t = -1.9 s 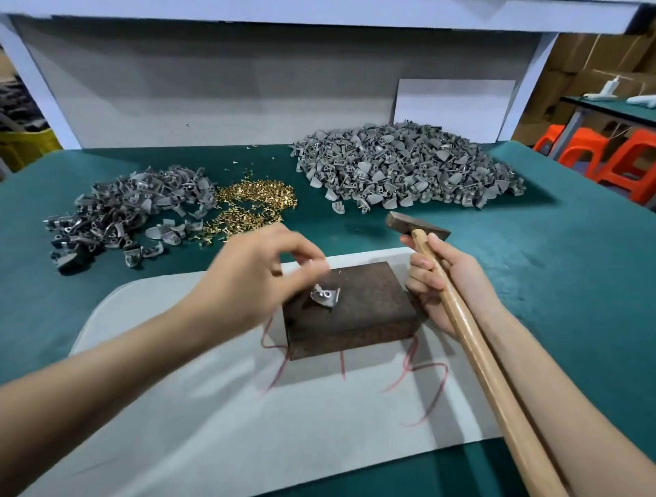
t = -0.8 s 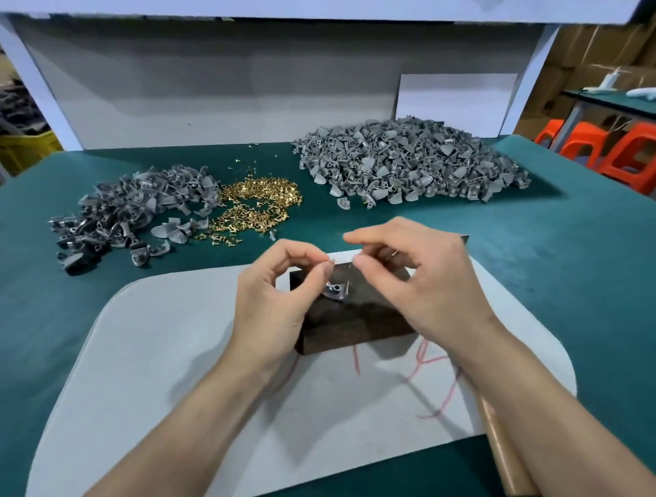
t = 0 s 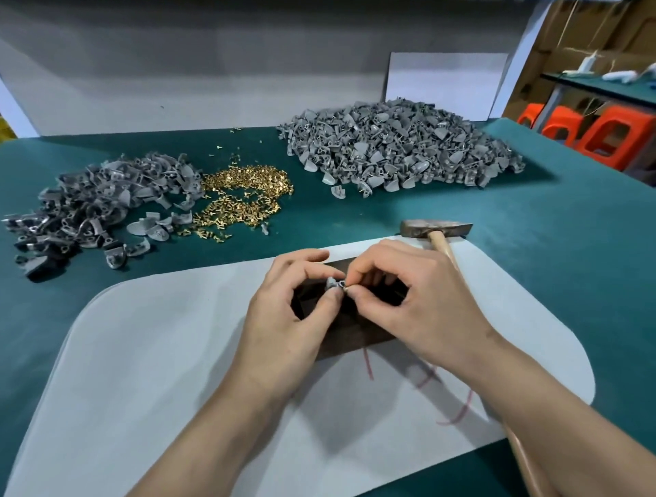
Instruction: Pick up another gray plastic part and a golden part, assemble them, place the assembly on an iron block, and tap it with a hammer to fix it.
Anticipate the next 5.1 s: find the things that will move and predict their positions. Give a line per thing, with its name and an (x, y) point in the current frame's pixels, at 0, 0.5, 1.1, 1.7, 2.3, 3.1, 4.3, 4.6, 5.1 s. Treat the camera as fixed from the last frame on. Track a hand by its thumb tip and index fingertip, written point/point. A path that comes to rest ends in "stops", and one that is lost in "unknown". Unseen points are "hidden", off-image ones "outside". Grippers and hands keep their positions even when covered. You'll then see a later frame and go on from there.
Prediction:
gray plastic part: (334, 285) (342, 284) (340, 275) (343, 278) stops
small golden pin: (345, 288) (349, 279) stops
left hand: (343, 289)/(352, 279) (340, 272)/(342, 265) (350, 289)/(350, 266) (350, 291)/(354, 265) (351, 292)/(354, 267) (361, 299)/(350, 272) (355, 297)/(353, 273) (354, 297)/(353, 269) (351, 295)/(351, 267)
right hand: (353, 292)/(355, 288) (350, 281)/(356, 285) (352, 281)/(355, 283) (355, 280)/(358, 284) (354, 280)/(357, 284) (357, 282)/(359, 282) (355, 278)/(357, 282) (354, 282)/(355, 282) (360, 278)/(367, 281)

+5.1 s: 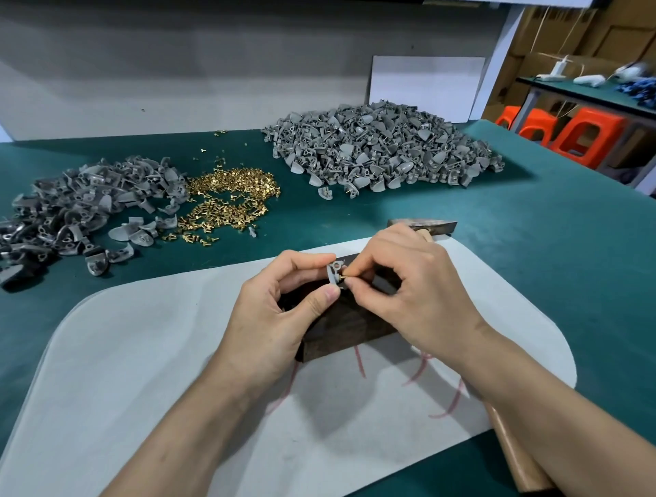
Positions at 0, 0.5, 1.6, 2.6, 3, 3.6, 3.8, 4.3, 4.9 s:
wooden-handled hammer: (495, 420) (495, 420) (495, 420) (495, 420) (476, 353) (520, 328) (531, 323) (514, 352) (489, 358)
rusty iron block: (346, 317) (346, 317) (346, 317) (346, 317) (346, 317) (366, 291) (337, 265) (328, 277) (328, 277)
gray plastic part: (335, 274) (334, 272) (337, 274) (329, 274) (328, 277) (317, 283) (296, 258) (305, 252) (314, 257)
small golden pin: (343, 278) (342, 278) (344, 278) (335, 275) (335, 277) (319, 280) (298, 255) (304, 250) (311, 255)
left hand: (341, 294)/(340, 266) (342, 293)/(340, 267) (349, 292)/(344, 265) (341, 292)/(331, 267) (338, 292)/(329, 269) (358, 342)/(337, 239) (344, 309)/(290, 208) (291, 255)/(295, 250) (303, 257)/(305, 254)
right hand: (349, 276)/(356, 280) (350, 278)/(361, 282) (353, 276)/(360, 282) (356, 265)/(354, 266) (415, 262)/(443, 263) (428, 223)/(432, 236) (414, 229)/(404, 228) (391, 252)/(387, 241) (341, 225)/(355, 250)

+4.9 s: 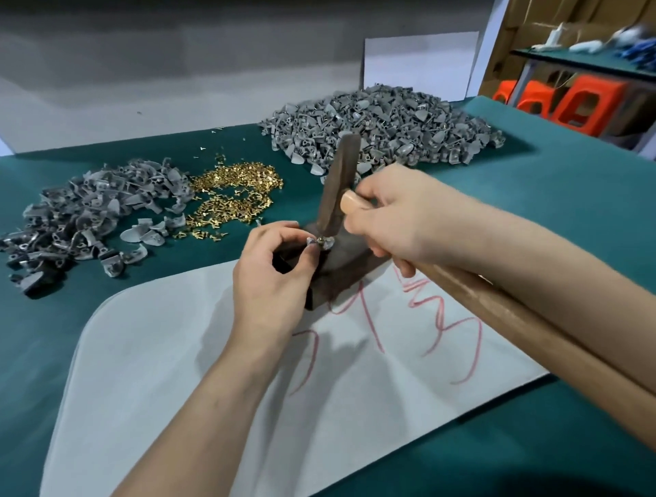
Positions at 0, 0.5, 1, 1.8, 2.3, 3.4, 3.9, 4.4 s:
wooden-handled hammer: (507, 316) (521, 315) (537, 315) (516, 357) (491, 328) (479, 333) (499, 311) (499, 306)
gray plastic part: (324, 243) (326, 244) (325, 244) (324, 246) (323, 243) (322, 245) (453, 220) (408, 129)
left hand: (313, 243)/(315, 240) (312, 242)/(317, 240) (310, 243)/(318, 242) (310, 245)/(315, 246) (312, 244)/(316, 244) (318, 250)/(318, 240) (447, 225)/(446, 231) (410, 110)/(411, 125)
right hand: (349, 208)/(365, 231) (328, 170)/(362, 201) (343, 159)/(375, 190) (318, 192)/(355, 215) (372, 154)/(375, 195) (387, 204)/(385, 238) (419, 189)/(413, 216) (417, 185)/(414, 212)

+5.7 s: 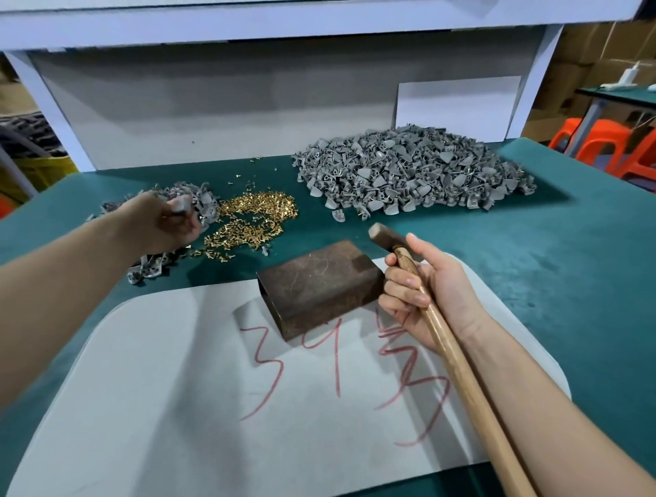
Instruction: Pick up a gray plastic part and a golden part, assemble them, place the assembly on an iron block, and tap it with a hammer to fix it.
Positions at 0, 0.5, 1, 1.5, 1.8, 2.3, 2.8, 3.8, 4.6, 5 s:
wooden-handled hammer: (456, 361) (450, 363) (446, 373) (414, 441) stops
gray plastic part: (180, 204) hidden hidden hidden hidden (279, 274) (299, 279) (324, 288) (324, 280) (329, 284)
small golden pin: hidden hidden hidden hidden (323, 274) (333, 277) (332, 281) (327, 280) (333, 286) (335, 281)
left hand: (177, 217)/(189, 201) (225, 252)/(230, 257) (255, 218)/(256, 220) (314, 262)/(317, 267) (318, 269)/(323, 276) (283, 287)/(291, 262) (322, 290)/(320, 266) (322, 284)/(327, 273) (318, 285)/(330, 255) (320, 284)/(327, 260)
right hand: (403, 234)/(393, 260) (407, 263)/(407, 274) (410, 247)/(420, 262) (322, 282)/(323, 273) (329, 277)/(328, 270) (335, 281)/(338, 281) (334, 285)/(340, 286) (328, 281)/(331, 284) (334, 285)/(336, 287) (338, 281)/(337, 283)

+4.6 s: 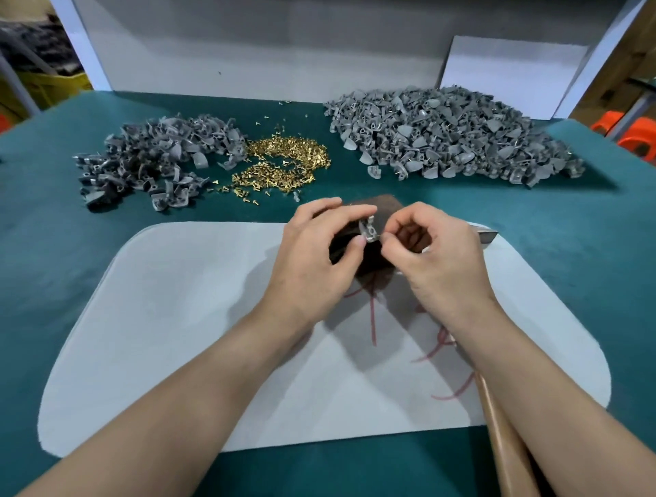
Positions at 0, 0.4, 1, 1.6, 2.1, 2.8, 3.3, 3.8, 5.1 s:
left hand: (361, 234)/(379, 204) (365, 233)/(376, 209) (374, 231)/(382, 205) (376, 236)/(384, 192) (377, 235)/(385, 192) (377, 236)/(387, 198) (378, 234)/(388, 198) (376, 236)/(383, 196) (381, 239)/(390, 197)

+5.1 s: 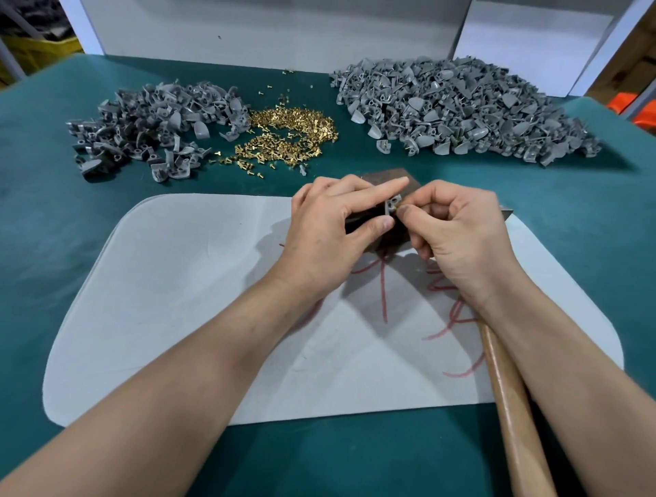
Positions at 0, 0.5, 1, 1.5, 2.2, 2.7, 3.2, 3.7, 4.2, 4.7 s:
wooden-handled hammer: (498, 356) (498, 356) (498, 356) (498, 356) (498, 356) (498, 356) (498, 356) (498, 356) (498, 356) (510, 349)
gray plastic part: (393, 205) (390, 200) (389, 195) (392, 198) (391, 200) (391, 201) (390, 202) (390, 202) (392, 204) (378, 207)
small golden pin: (397, 209) (396, 204) (396, 204) (396, 207) (398, 208) (397, 209) (396, 209) (396, 209) (399, 210) (382, 205)
left hand: (394, 213)/(405, 169) (392, 210)/(398, 161) (393, 204)/(398, 178) (396, 208)/(404, 174) (404, 211)/(401, 184) (403, 211)/(400, 184) (397, 219)/(392, 194) (400, 217)/(397, 191) (402, 215)/(397, 189) (384, 215)/(373, 204)
right hand: (396, 206)/(400, 214) (397, 204)/(392, 213) (396, 202)/(391, 208) (396, 207)/(398, 215) (396, 209)/(401, 217) (397, 209)/(401, 219) (395, 208)/(398, 218) (395, 208)/(394, 217) (407, 203)/(391, 217) (451, 235)/(486, 250)

